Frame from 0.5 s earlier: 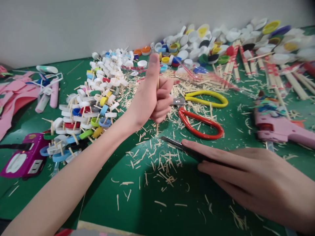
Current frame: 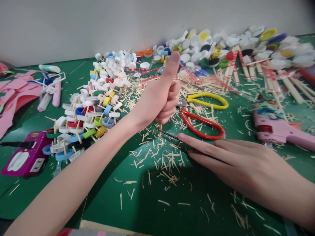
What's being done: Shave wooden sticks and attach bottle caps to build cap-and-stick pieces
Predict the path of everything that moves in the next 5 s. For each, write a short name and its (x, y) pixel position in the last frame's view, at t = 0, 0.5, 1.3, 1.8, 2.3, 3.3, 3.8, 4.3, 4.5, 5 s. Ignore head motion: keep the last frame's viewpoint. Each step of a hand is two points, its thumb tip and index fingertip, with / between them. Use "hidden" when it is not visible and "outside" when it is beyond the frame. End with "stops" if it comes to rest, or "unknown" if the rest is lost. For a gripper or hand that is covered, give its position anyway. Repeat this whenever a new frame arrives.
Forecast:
red utility knife: (196, 153) (193, 150) (195, 149) (197, 155) (202, 155) (195, 150) (196, 156) (199, 146) (192, 144) (204, 147)
thin wooden stick: (168, 96) (164, 94) (168, 95) (165, 96) (162, 97) (167, 94) (161, 100) (156, 99) (158, 102) (165, 99)
left hand: (186, 41)/(161, 94) (168, 47)/(161, 96) (171, 42)/(163, 97) (161, 47)/(161, 96) (165, 44)/(157, 96) (176, 51)/(170, 98) (167, 55)/(163, 97) (154, 60)/(156, 96) (155, 57)/(157, 94) (164, 53)/(171, 75)

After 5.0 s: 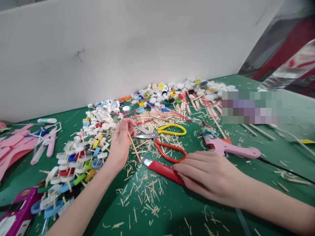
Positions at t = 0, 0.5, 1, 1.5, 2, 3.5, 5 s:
scissors with red and yellow handles: (160, 137) (160, 137) (161, 137) (160, 143) (157, 148) (195, 127) (186, 144)
thin wooden stick: (132, 142) (135, 128) (147, 123) (148, 130) (146, 130) (147, 119) (155, 132)
left hand: (125, 119)/(134, 126) (139, 124)/(134, 128) (142, 128)/(133, 134) (146, 132)/(145, 140) (147, 133)/(141, 140) (145, 127)/(148, 123) (152, 142)/(155, 140)
right hand: (183, 174)/(175, 171) (181, 163)/(179, 162) (180, 163)/(173, 161) (178, 175)/(168, 170) (169, 165)/(165, 146) (192, 136)/(185, 136) (174, 153)/(185, 151)

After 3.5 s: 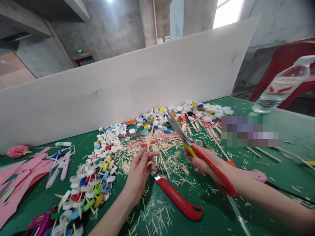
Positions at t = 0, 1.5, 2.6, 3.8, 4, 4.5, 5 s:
scissors with red and yellow handles: (193, 149) (187, 167) (188, 176) (192, 183) (190, 180) (188, 179) (187, 177)
thin wooden stick: (149, 144) (157, 156) (159, 157) (167, 163) (164, 160) (164, 159) (159, 157)
left hand: (148, 151)/(150, 147) (154, 165)/(158, 163) (154, 163)/(156, 160) (160, 168)/(164, 163) (157, 165)/(160, 162) (158, 167)/(161, 162) (154, 162)/(155, 159)
right hand: (188, 159)/(185, 159) (174, 177)/(186, 175) (171, 178)/(188, 186) (175, 182)/(185, 184) (174, 178)/(192, 186) (175, 190)/(181, 181) (173, 176)/(190, 187)

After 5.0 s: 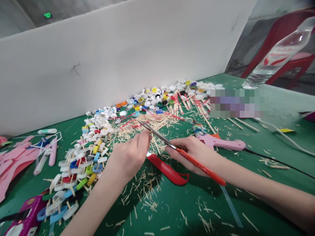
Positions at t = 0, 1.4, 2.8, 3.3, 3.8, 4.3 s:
scissors with red and yellow handles: (177, 150) (179, 149) (177, 146) (176, 148) (169, 141) (167, 143)
thin wooden stick: (150, 133) (156, 135) (150, 131) (150, 132) (123, 114) (138, 126)
left hand: (144, 138)/(146, 136) (153, 143)/(154, 142) (141, 139)/(144, 132) (146, 138)/(145, 137) (120, 124)/(118, 124) (132, 132)/(133, 130)
right hand: (164, 150)/(179, 158) (162, 152)/(176, 157) (161, 151)/(179, 157) (159, 150)/(178, 158) (168, 150)/(170, 142) (171, 149)/(171, 140)

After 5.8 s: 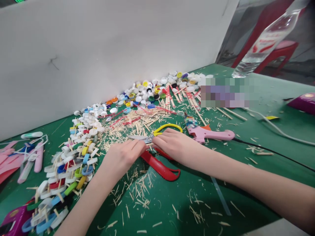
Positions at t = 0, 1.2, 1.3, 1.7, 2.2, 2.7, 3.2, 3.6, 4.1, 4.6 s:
thin wooden stick: (147, 145) (151, 147) (150, 147) (148, 151) (128, 149) (127, 148) (116, 132) (116, 124) (122, 128) (130, 134)
left hand: (143, 147)/(139, 151) (147, 148)/(144, 150) (146, 149)/(143, 151) (143, 151)/(141, 152) (125, 139)/(122, 140) (124, 138)/(122, 141) (118, 135)/(120, 141) (117, 132)/(120, 141) (121, 133)/(124, 143) (127, 137)/(130, 145)
right hand: (157, 146)/(160, 150) (156, 146)/(161, 151) (156, 146)/(161, 151) (156, 149)/(158, 148) (158, 146)/(161, 134) (162, 147)/(160, 136) (161, 145)/(165, 136) (155, 144)/(160, 138) (156, 147)/(156, 141) (155, 153)/(156, 142)

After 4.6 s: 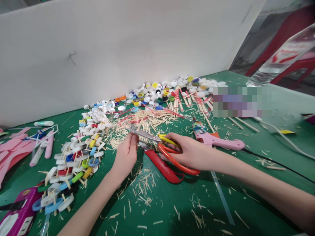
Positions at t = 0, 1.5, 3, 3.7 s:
scissors with red and yellow handles: (163, 143) (170, 143) (177, 141) (174, 143)
thin wooden stick: (138, 133) hidden (151, 130) hidden
left hand: (135, 135)/(137, 143) (156, 143)/(143, 133) (147, 136)/(150, 133) (155, 133)/(144, 118)
right hand: (162, 154)/(163, 144) (174, 145)/(177, 142) (165, 144)/(180, 145) (171, 145)/(179, 144)

